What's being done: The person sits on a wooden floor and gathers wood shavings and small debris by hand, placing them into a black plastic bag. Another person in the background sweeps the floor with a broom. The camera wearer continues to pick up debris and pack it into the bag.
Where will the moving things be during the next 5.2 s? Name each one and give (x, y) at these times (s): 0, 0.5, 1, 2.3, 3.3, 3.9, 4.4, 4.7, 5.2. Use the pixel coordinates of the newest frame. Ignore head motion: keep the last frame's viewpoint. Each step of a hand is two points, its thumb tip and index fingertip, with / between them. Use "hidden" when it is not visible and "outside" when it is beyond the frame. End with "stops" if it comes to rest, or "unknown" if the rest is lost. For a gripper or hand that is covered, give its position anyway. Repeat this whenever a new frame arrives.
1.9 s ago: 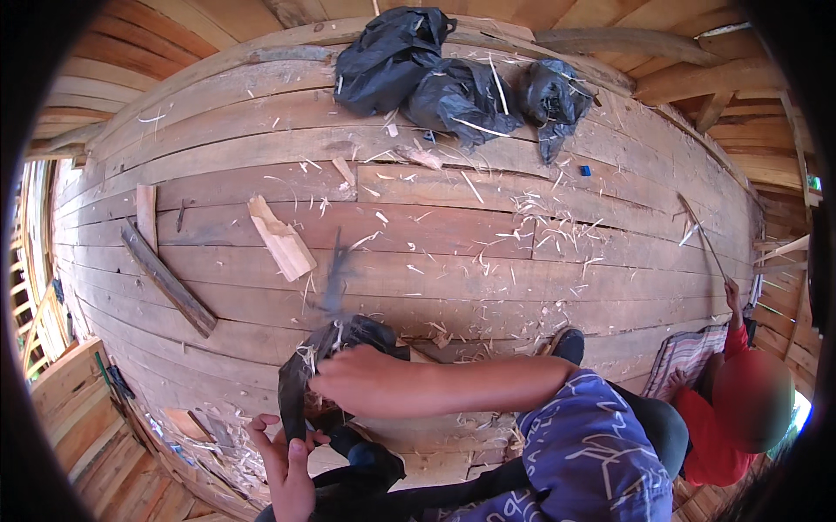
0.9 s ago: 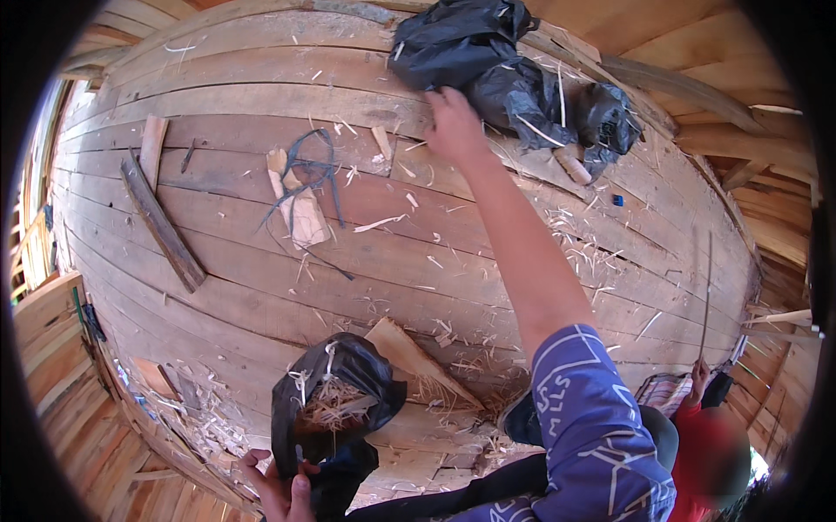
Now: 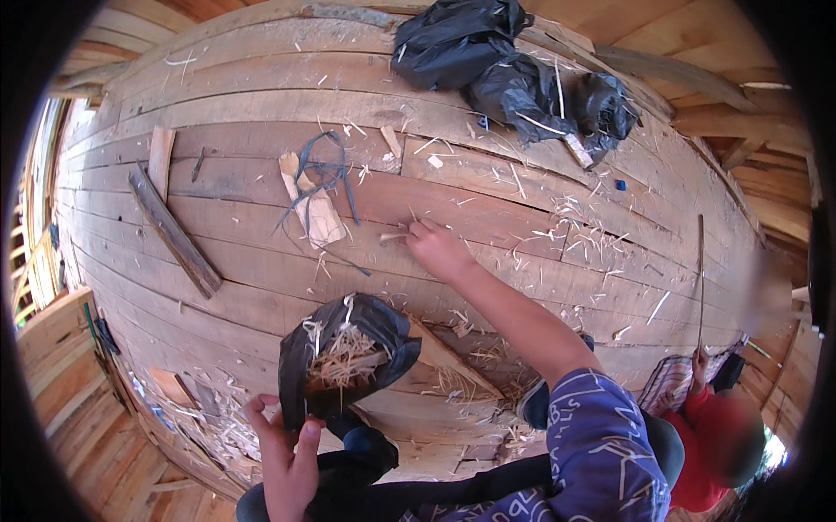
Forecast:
open black plastic bag: (345, 352) (365, 310) (351, 324) (354, 326) (308, 329) (316, 321) (333, 321) (318, 320) (319, 333)
handful of wood shavings: (395, 236) (329, 340) hidden hidden hidden hidden hidden hidden hidden
handful of wood shavings: (577, 235) (577, 235) (592, 245) (477, 289) hidden hidden hidden hidden hidden
left hand: (309, 419)/(280, 394) (308, 352)/(294, 332) (283, 343)/(269, 326) (292, 340)/(277, 321) (273, 327)/(262, 315) (292, 323)/(270, 308) (314, 316)/(287, 294) (300, 325)/(277, 304) (276, 338)/(266, 315)
right hand: (422, 249)/(417, 242) (362, 349)/(354, 344) (587, 240)/(617, 237) (461, 294)/(505, 266) (387, 292)/(389, 265) (485, 339)/(479, 325) (489, 353)/(504, 334) (492, 348)/(497, 339) (370, 329)/(371, 312)

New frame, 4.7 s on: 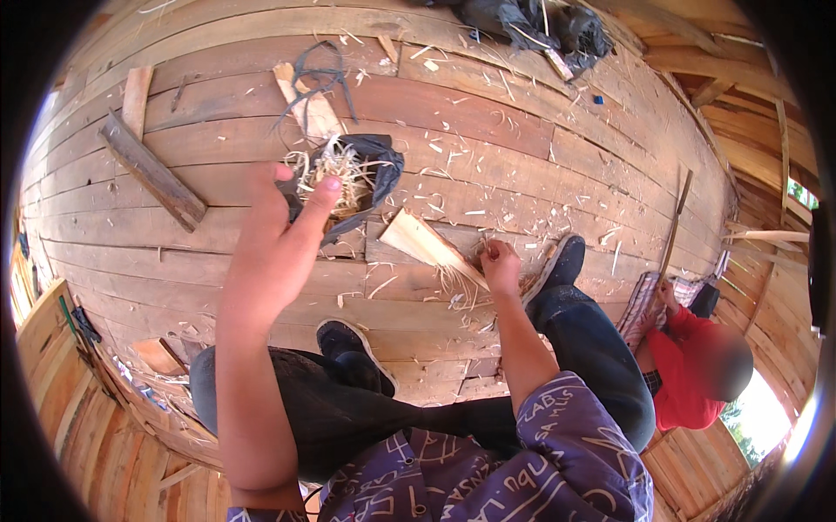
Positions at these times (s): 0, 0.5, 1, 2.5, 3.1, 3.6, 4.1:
open black plastic bag: (345, 180) (345, 198) (242, 191) (255, 283) (295, 298) (285, 288) (290, 290)
pointed splintered wood plank: (426, 245) (426, 245) (427, 244) (263, 113) stops
left hand: (331, 177)/(292, 178) (308, 188)/(282, 188) (227, 180)/(201, 186) (223, 373)/(187, 350) (226, 397)/(193, 376) (228, 389)/(180, 373) (220, 402)/(182, 381)
right hand: (487, 251)/(491, 242) (394, 197)/(396, 176) (442, 268)/(453, 238) (315, 238)/(310, 226) (417, 84)/(426, 52) (452, 132)/(465, 103) (437, 226)/(433, 186)

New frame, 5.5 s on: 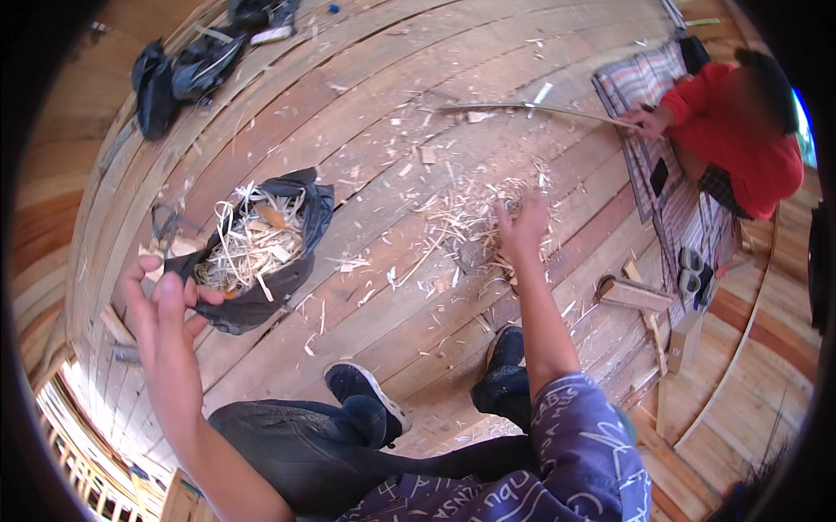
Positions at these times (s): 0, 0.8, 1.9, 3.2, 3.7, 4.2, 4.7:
open black plastic bag: (256, 248) (281, 277) (261, 496) (308, 449) (330, 468) (315, 451) (312, 481)
handful of wood shavings: (503, 232) (455, 244) (249, 417) hidden hidden hidden hidden
handful of wood chips and shavings: hidden hidden hidden (484, 264) (449, 264) (457, 258) (377, 486)
left hand: (164, 279)/(161, 263) (211, 286)/(205, 273) (285, 504)/(244, 489) outside outside (335, 507)/(284, 499) (297, 496)/(269, 486)
right hand: (488, 210)/(516, 189) (450, 250)/(457, 232) (274, 444)/(240, 419) (488, 263)/(497, 237) (442, 298)/(450, 260) (446, 272)/(452, 253) (360, 499)/(335, 445)

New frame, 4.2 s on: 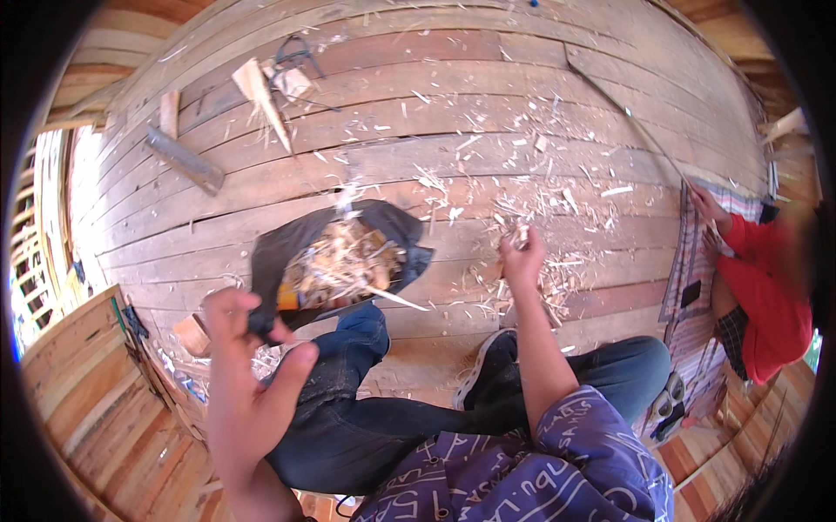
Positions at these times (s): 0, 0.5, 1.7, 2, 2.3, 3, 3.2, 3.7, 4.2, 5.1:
open black plastic bag: (340, 264) (317, 286) (269, 245) (296, 271) (321, 286) (334, 301) (319, 297) (317, 302) (346, 240) (416, 192)
handful of wood chips and shavings: (517, 235) (465, 265) (559, 146) (569, 143) (540, 154) (556, 175) (377, 279) hidden hidden hidden
left hand: (301, 347)/(254, 299) (276, 300)/(254, 268) (246, 257)/(224, 250) (251, 269)/(229, 259) (266, 274)/(243, 262) (286, 279)/(262, 270) (291, 284)/(275, 271) (229, 305)/(228, 291) (275, 280)/(256, 252) (370, 220)/(355, 196)
right hand: (503, 240)/(515, 229) (443, 262)/(455, 194) (539, 152)/(543, 135) (547, 152)/(550, 136) (527, 170)/(531, 147) (533, 187)/(536, 162) (388, 296)/(371, 273) (394, 266)/(375, 221) (418, 194)/(426, 198) (412, 213)/(413, 211)

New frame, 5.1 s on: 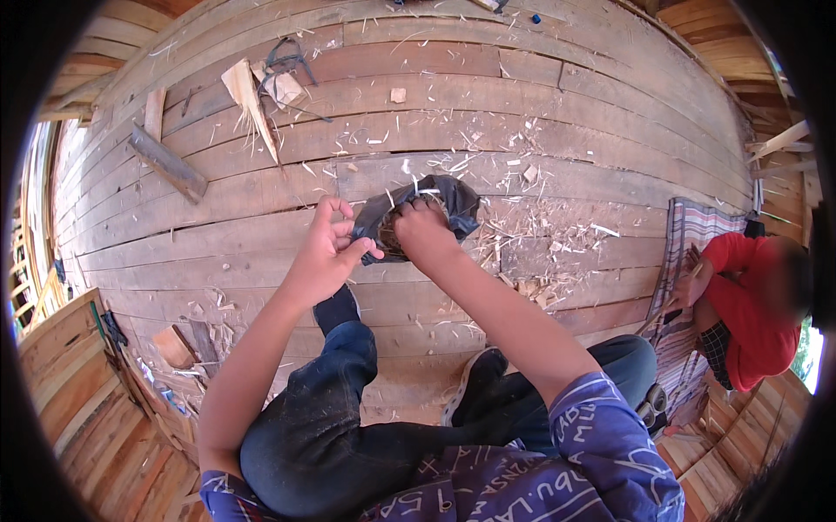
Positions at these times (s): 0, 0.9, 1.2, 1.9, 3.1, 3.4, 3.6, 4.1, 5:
open black plastic bag: (415, 215) (334, 241) (341, 234) (347, 238) (345, 239) (348, 232) (349, 235) (356, 232) (336, 239)
handful of wood shavings: hidden (533, 239) (471, 268) (475, 267) hidden hidden hidden hidden hidden
handful of wood chips: hidden hidden hidden hidden (537, 281) (536, 290) (529, 292) (524, 286) (323, 247)
left hand: (366, 243)/(352, 217) (264, 272)/(252, 251) (275, 249)/(262, 228) (290, 264)/(281, 238) (289, 266)/(279, 241) (284, 247)/(274, 222) (286, 247)/(276, 223) (298, 255)/(290, 225) (297, 271)/(285, 251)
right hand: (407, 234)/(407, 231) (523, 222)/(552, 208) (451, 279)/(481, 249) (481, 274)/(476, 261) (427, 243)/(424, 226) (533, 288)/(567, 276) (511, 297)/(544, 288) (522, 275)/(526, 267) (351, 261)/(343, 255)

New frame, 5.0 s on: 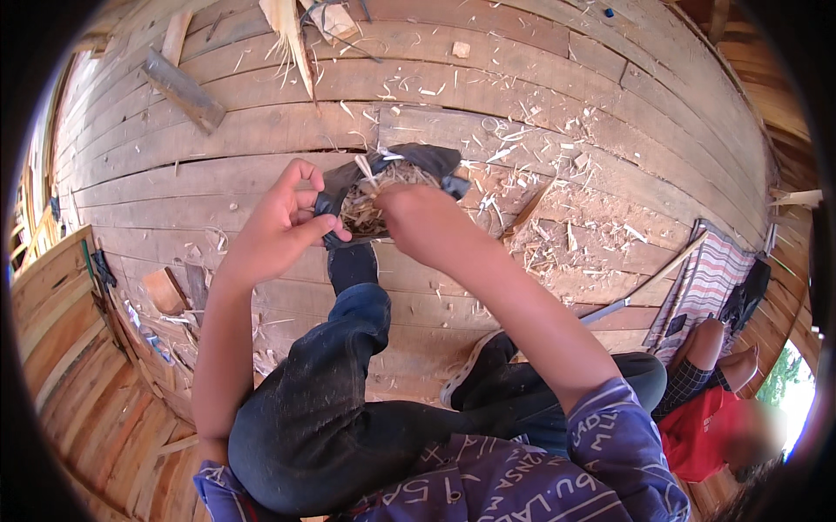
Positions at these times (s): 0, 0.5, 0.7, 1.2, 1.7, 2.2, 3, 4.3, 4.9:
open black plastic bag: (387, 187) (358, 185) (368, 180) (367, 186) (375, 187) (363, 191) (436, 64) (606, 164) (627, 169)
handful of wood shavings: hidden (551, 255) (556, 248) (508, 260) (538, 259) hidden hidden hidden hidden
left hand: (332, 218)/(320, 192) (283, 207)/(273, 177) (291, 199)/(285, 161) (292, 199)/(290, 159) (304, 210)/(303, 170) (284, 215)/(282, 172) (361, 19)/outside (593, 112)/(610, 83) (604, 119)/(624, 91)
right hand: (392, 215)/(384, 207) (450, 227)/(442, 213) (557, 243)/(576, 221) (503, 276)/(514, 248) (526, 254)/(532, 250) (473, 216)/(482, 199) (525, 237)/(547, 227) (495, 276)/(520, 292) (457, 274)/(466, 277)

